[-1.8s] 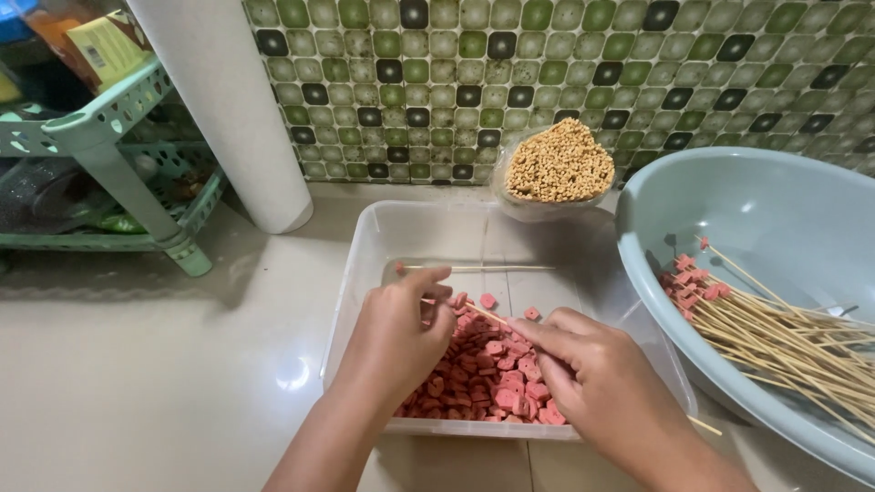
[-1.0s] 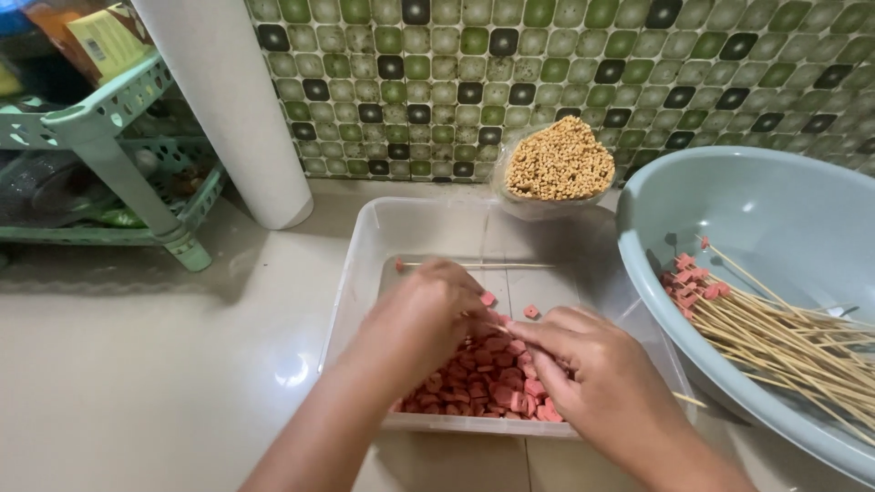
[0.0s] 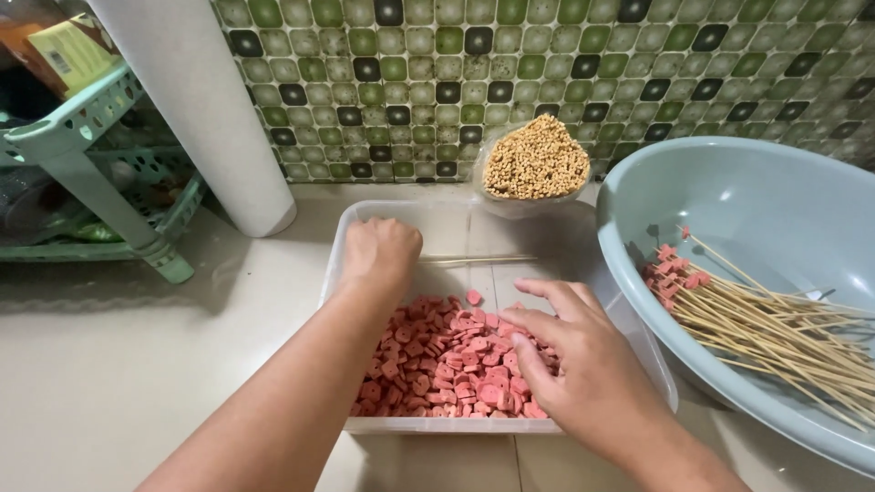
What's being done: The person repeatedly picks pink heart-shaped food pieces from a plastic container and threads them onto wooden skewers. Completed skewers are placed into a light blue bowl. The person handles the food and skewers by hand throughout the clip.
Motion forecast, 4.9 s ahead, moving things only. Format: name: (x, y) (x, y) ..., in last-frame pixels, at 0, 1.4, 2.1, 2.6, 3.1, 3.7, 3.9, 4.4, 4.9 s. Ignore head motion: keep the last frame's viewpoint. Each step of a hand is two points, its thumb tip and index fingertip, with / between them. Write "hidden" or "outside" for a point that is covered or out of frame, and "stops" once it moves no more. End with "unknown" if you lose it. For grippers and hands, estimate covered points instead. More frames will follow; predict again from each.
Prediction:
wooden skewer: hidden hidden (536, 281) (553, 291) (554, 302) (572, 301) (573, 297) (491, 287) (500, 297)
pink food piece: hidden hidden hidden hidden hidden hidden hidden (424, 277) (396, 250)
left hand: (385, 264)/(394, 271) (503, 194)/(487, 201) (573, 336)/(563, 358) (521, 313)/(505, 337) (436, 328)/(454, 328) (428, 317)/(448, 312) (429, 319)/(450, 315) (425, 273)/(424, 248) (401, 248)/(395, 232)
right hand: (521, 341)/(500, 316) (516, 339)/(504, 334) (590, 261)/(542, 273) (554, 304)/(532, 278) (554, 333)/(553, 336) (575, 323)/(600, 360) (580, 328)/(605, 367) (540, 327)/(515, 298) (542, 328)/(524, 315)

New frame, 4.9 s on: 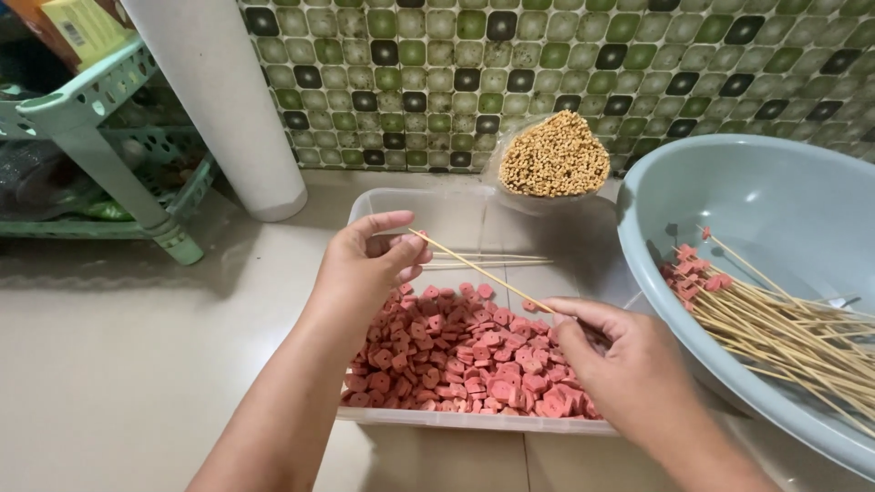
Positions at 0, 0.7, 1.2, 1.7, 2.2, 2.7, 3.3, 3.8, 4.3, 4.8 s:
wooden skewer: (517, 291) (524, 295) (525, 295) (532, 298) (535, 300) (535, 302) (479, 238) (469, 250) (471, 254) hidden
pink food piece: (412, 239) (415, 233) (416, 233) (427, 240) (430, 243) (427, 243) hidden hidden hidden hidden
left hand: (417, 237)/(411, 221) (410, 233)/(399, 213) (415, 231)/(400, 214) (413, 254)/(430, 239) (423, 260)/(432, 231) (418, 260)/(419, 218) (414, 244)/(424, 259) (406, 254)/(412, 259) (404, 248)/(420, 251) (536, 183)/(490, 202)
right hand: (559, 326)/(540, 311) (569, 330)/(549, 319) (570, 331)/(552, 318) (570, 331)/(549, 320) (569, 330)/(551, 321) (569, 330)/(550, 321) (553, 322)/(557, 264) (556, 327)/(550, 286) (558, 328)/(550, 291) (553, 326)/(540, 298)

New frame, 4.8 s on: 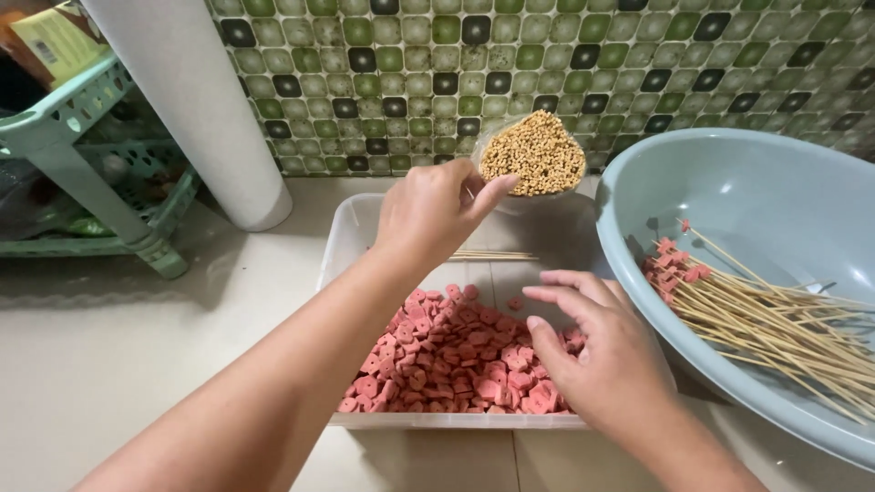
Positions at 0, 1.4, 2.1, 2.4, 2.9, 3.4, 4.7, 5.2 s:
wooden skewer: hidden (557, 283) (567, 296) (582, 312) (559, 290) (537, 288) (495, 292) (501, 296)
left hand: (514, 182)/(471, 203) (598, 352)/(570, 368) (512, 318)/(480, 308) (450, 319)/(465, 322) (445, 322)/(474, 332) (459, 292)/(452, 313) (389, 227)/(399, 221) (383, 231)/(390, 221)
right hand: (536, 323)/(524, 295) (608, 259)/(564, 261) (580, 325)/(546, 334) (613, 310)/(574, 362) (562, 312)/(560, 362) (526, 337)/(539, 372) (532, 327)/(529, 336) (545, 333)/(519, 304)

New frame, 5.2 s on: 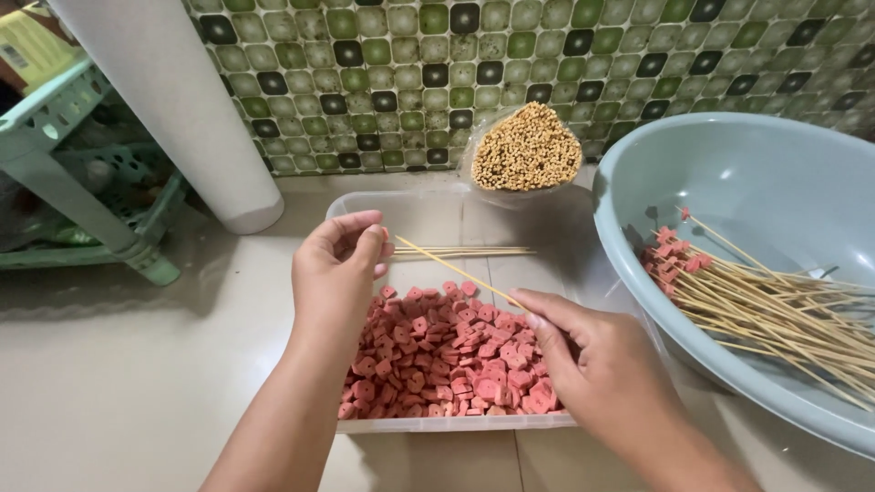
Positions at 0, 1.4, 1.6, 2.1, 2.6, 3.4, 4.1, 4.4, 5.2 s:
wooden skewer: (498, 292) (497, 294) (499, 295) (510, 298) (520, 306) (456, 249) hidden hidden hidden
pink food piece: (383, 235) (389, 233) (397, 241) (406, 245) hidden hidden hidden hidden hidden
left hand: (375, 230)/(381, 219) (383, 237)/(374, 213) (389, 246)/(389, 221) (377, 271)/(408, 238) (444, 291)/(465, 272) (383, 251)/(404, 250) (495, 183)/(493, 184) (477, 172)/(489, 179) (574, 369)/(585, 367)
right hand: (544, 329)/(516, 300) (549, 332)/(514, 297) (551, 334)/(515, 299) (547, 330)/(517, 298) (544, 328)/(516, 303) (557, 312)/(544, 271) (552, 313)/(534, 289) (550, 313)/(532, 292) (574, 257)/(524, 280)

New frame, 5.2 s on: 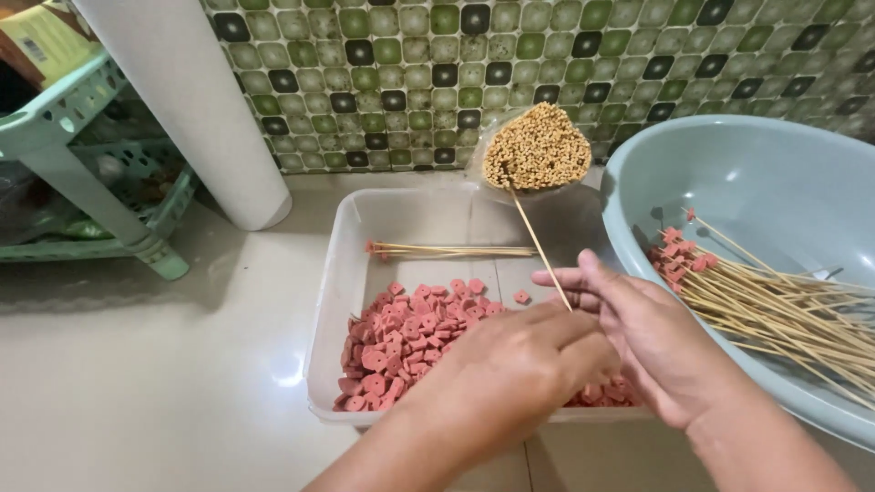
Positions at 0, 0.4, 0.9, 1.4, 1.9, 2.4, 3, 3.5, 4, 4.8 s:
wooden skewer: (555, 282) (556, 287) (561, 268) (555, 268) (552, 275) (514, 305) (513, 314) (524, 319) (463, 252) (467, 248)
left hand: (583, 366)/(594, 363) (546, 313)/(519, 332) (465, 339)/(460, 326) (457, 343)/(447, 331) (458, 339)/(458, 329) (430, 247)/(435, 243) (415, 238)/(417, 232) (439, 259)/(433, 239) (405, 246)/(416, 255) (450, 270)/(423, 261)
right hand: (582, 256)/(532, 279) (563, 311)/(554, 316) (567, 322)/(547, 318) (560, 320)/(542, 320) (561, 319)/(539, 321) (528, 327)/(527, 350) (521, 332)/(523, 358) (527, 330)/(525, 359) (538, 320)/(533, 289) (530, 301)/(524, 274)

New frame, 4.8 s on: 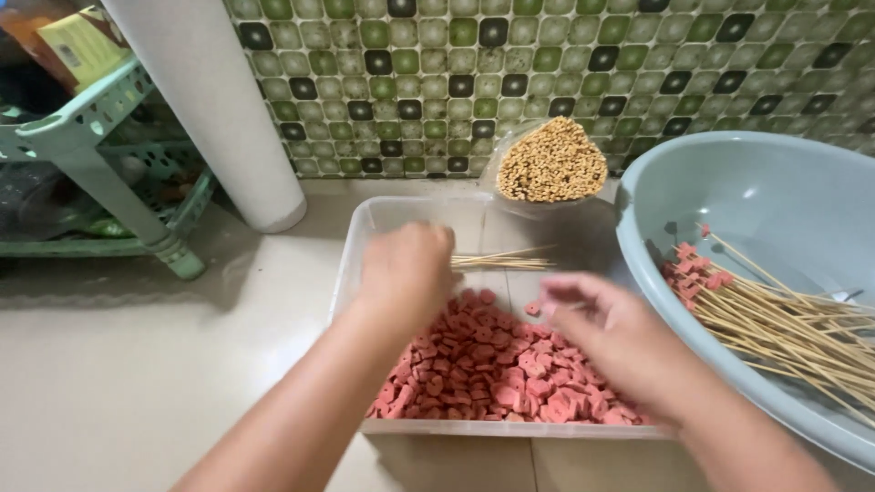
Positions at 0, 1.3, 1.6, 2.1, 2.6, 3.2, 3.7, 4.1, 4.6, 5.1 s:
wooden skewer: (479, 257) (484, 287) stops
wooden skewer: hidden (576, 198) (572, 201) (580, 200) (587, 200) (597, 216) (573, 265) (489, 329) (486, 300) (525, 262)
left hand: (461, 278)/(434, 268) (438, 349)/(443, 366) (433, 359)/(447, 371) (433, 356)/(444, 373) (422, 353)/(443, 369) (429, 351)/(442, 370) (438, 348)/(439, 370) (425, 363)/(470, 373) (406, 361)/(473, 325) (417, 352)/(453, 381)
right hand: (541, 312)/(535, 285) (576, 192)/(571, 201) (571, 202)/(579, 202) (590, 201)/(587, 201) (595, 205)/(601, 214) (613, 228)/(626, 251) (567, 331)/(571, 362) (465, 444)/(463, 481) (496, 404)/(506, 456) (576, 369)/(603, 401)

